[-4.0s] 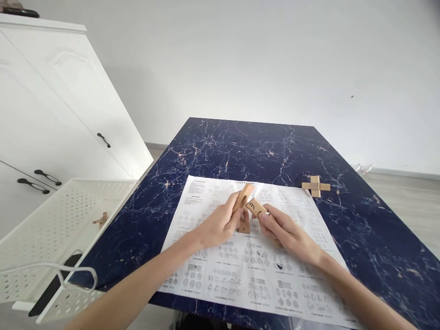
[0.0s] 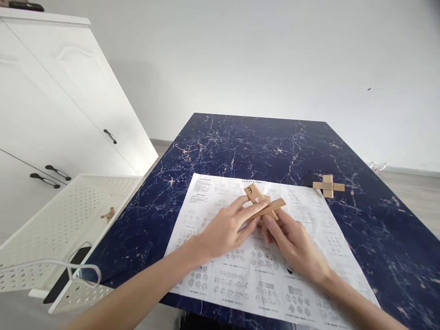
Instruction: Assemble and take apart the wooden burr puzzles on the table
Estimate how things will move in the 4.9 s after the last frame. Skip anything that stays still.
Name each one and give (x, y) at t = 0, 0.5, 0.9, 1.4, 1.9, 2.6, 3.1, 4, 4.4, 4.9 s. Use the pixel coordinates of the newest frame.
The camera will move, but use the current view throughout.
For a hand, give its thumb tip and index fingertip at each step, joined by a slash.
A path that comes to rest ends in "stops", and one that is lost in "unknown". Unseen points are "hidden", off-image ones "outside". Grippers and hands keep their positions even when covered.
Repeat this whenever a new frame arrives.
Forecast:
flat slotted wooden piece marked 3: (260, 201) (260, 200) (261, 201) (258, 202) (246, 194) (236, 182) (243, 187) (258, 206) (257, 206) (261, 207)
flat slotted wooden piece: (267, 210) (268, 208) (270, 208) (267, 207) (254, 193) (231, 179) (243, 191) (269, 216) (268, 214) (270, 221)
flat notched wooden piece marked 1: (256, 231) (256, 231) (256, 231) (256, 231) (268, 219) (268, 220) (270, 218) (293, 223) (288, 219) (278, 223)
left hand: (259, 223)/(273, 202) (260, 218)/(268, 205) (258, 218)/(268, 205) (257, 216)/(264, 207) (247, 198)/(251, 191) (237, 187)/(241, 188) (249, 199)/(248, 188) (266, 229)/(261, 210) (265, 227)/(262, 208) (261, 225)/(266, 212)
right hand: (264, 217)/(265, 231) (261, 219)/(265, 231) (262, 219)/(266, 232) (260, 221)/(265, 234) (265, 222)/(262, 225) (277, 218)/(270, 207) (261, 225)/(261, 198) (278, 229)/(288, 202) (275, 224)/(284, 200) (271, 226)/(277, 205)

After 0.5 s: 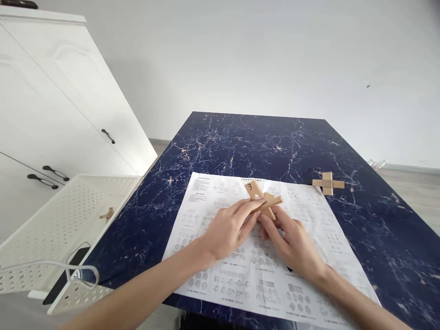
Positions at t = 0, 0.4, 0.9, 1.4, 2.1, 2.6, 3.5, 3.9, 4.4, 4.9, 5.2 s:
flat slotted wooden piece marked 3: (259, 198) (260, 198) (257, 200) (245, 191) (234, 179) (242, 184) (256, 203) (255, 203) (259, 204) (261, 205) (266, 205)
flat slotted wooden piece: (267, 205) (269, 205) (266, 204) (252, 190) (229, 176) (242, 188) (268, 212) (266, 210) (268, 217) (271, 219) (267, 216)
flat notched wooden piece marked 1: (269, 199) (269, 199) (269, 199) (266, 210) (265, 212) (266, 210) (283, 213) (281, 210) (273, 215) (267, 218) (268, 217)
left hand: (260, 216)/(267, 203) (258, 216)/(267, 202) (257, 214)/(263, 204) (246, 196)/(250, 189) (236, 185)/(240, 185) (248, 197)/(247, 186) (266, 226)/(261, 207) (264, 225)/(261, 206) (260, 223)/(266, 210) (254, 218)/(262, 212) (258, 225)/(256, 193)
right hand: (261, 216)/(264, 229) (261, 216)/(265, 230) (259, 219)/(265, 231) (265, 219)/(262, 223) (276, 215)/(269, 205) (261, 223)/(261, 195) (277, 226)/(288, 199) (275, 222)/(283, 197) (270, 223)/(276, 202) (263, 224)/(268, 204) (264, 222)/(269, 202)

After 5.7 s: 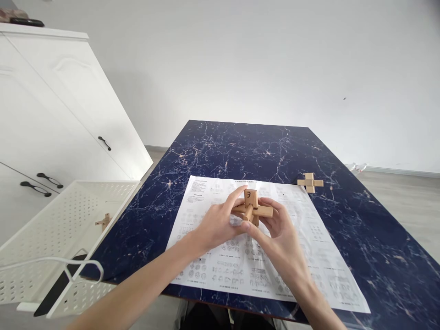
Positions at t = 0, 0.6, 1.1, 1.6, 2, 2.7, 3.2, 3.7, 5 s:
flat slotted wooden piece marked 3: (251, 205) (250, 206) (269, 197) (328, 202) (330, 205) stops
flat slotted wooden piece: (257, 211) (255, 210) (271, 201) (330, 205) (332, 206) (336, 206) stops
flat notched wooden piece marked 1: (249, 214) (247, 212) (267, 204) (325, 205) (327, 204) stops
pale notched wooden block: (309, 182) (309, 182) (309, 182) (309, 182) (309, 182) (309, 182) (309, 182) (309, 182) (280, 173)
notched wooden block with pen mark: (317, 183) (317, 183) (317, 183) (317, 183) (317, 183) (317, 183) (317, 183) (317, 183) (287, 175)
notched wooden block: (309, 179) (309, 179) (309, 179) (309, 179) (309, 179) (309, 179) (309, 179) (309, 179) (279, 170)
left hand: (257, 227)/(247, 185) (254, 222)/(244, 191) (255, 224)/(239, 180) (182, 234)/(180, 212) (180, 238)/(177, 211) (181, 236)/(177, 210) (181, 235)/(179, 210) (180, 236)/(178, 210) (177, 230)/(175, 208)
right hand: (245, 221)/(259, 200) (244, 218)/(258, 201) (263, 211)/(279, 194) (316, 209)/(340, 200) (325, 218)/(345, 205) (339, 262)/(331, 255) (335, 262)/(325, 257) (334, 260)/(324, 257) (288, 177)/(286, 176)

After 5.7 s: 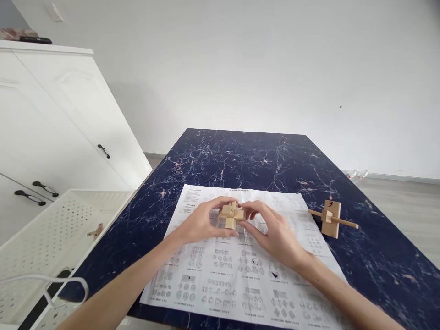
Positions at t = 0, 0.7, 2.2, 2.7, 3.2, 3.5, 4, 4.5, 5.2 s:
pale notched wooden block: (231, 216) (241, 216) (237, 223) (240, 231) (240, 227) (240, 225) (238, 219) (235, 216) (197, 193)
notched wooden block with pen mark: (239, 214) (248, 220) (245, 219) (248, 225) (246, 222) (247, 221) (248, 218) (246, 216) (248, 207)
notched wooden block: (229, 212) (235, 213) (236, 222) (237, 228) (236, 224) (237, 227) (232, 214) (241, 208) (253, 201)
left hand: (242, 236)/(241, 203) (248, 237)/(244, 199) (245, 239)/(244, 208) (249, 248)/(250, 211) (248, 245)/(249, 208) (251, 251)/(250, 204) (247, 236)/(246, 203) (245, 234)/(241, 200) (217, 196)/(212, 179)
right hand: (243, 221)/(240, 209) (248, 223)/(247, 217) (248, 222)/(243, 218) (250, 224)/(251, 231) (248, 219)/(258, 237) (249, 220)/(259, 235) (248, 220)/(253, 232) (252, 210)/(258, 234) (260, 202)/(260, 223)

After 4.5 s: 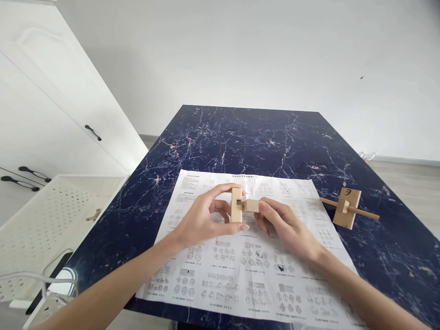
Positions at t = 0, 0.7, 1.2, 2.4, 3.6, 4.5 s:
pale notched wooden block: (236, 205) (194, 178) (192, 177) (192, 177) (185, 186) (183, 191)
notched wooden block with pen mark: (250, 206) (255, 196) (248, 210) (206, 172) (188, 184) (187, 188)
notched wooden block: (247, 198) (262, 189) (241, 199) (176, 188) (179, 192) (178, 196)
left hand: (250, 228)/(245, 189) (217, 183)/(210, 163) (246, 203)/(242, 209) (177, 177)/(171, 191) (198, 195)/(193, 177) (197, 198)/(191, 179)
right hand: (259, 200)/(264, 226) (268, 191)/(266, 213) (249, 207)/(262, 227) (215, 179)/(214, 174) (288, 266)/(280, 251) (286, 270)/(278, 257)

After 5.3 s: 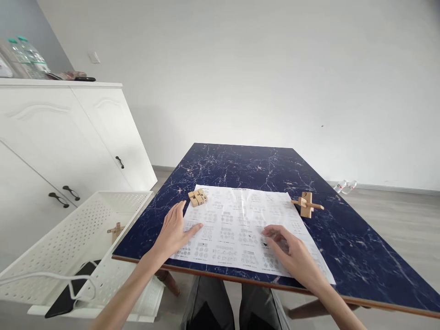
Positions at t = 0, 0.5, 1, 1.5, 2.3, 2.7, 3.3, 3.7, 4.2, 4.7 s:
flat slotted wooden piece marked 3: (306, 204) (307, 203) (302, 201) (267, 222) (241, 239) stops
flat slotted wooden piece: (309, 204) (310, 203) (304, 201) (267, 222) (241, 237) (240, 237) (240, 236) (239, 237) stops
flat notched wooden piece marked 1: (303, 203) (304, 201) (300, 198) (267, 218) (242, 235) stops
left hand: (199, 224)/(187, 201) (197, 221)/(188, 202) (195, 221)/(187, 204) (217, 236)/(217, 213) (249, 272)/(242, 222) stops
right hand: (267, 237)/(264, 235) (315, 216)/(312, 212) (313, 206)/(311, 205) (280, 230)/(277, 229) (253, 246)/(249, 245) stops

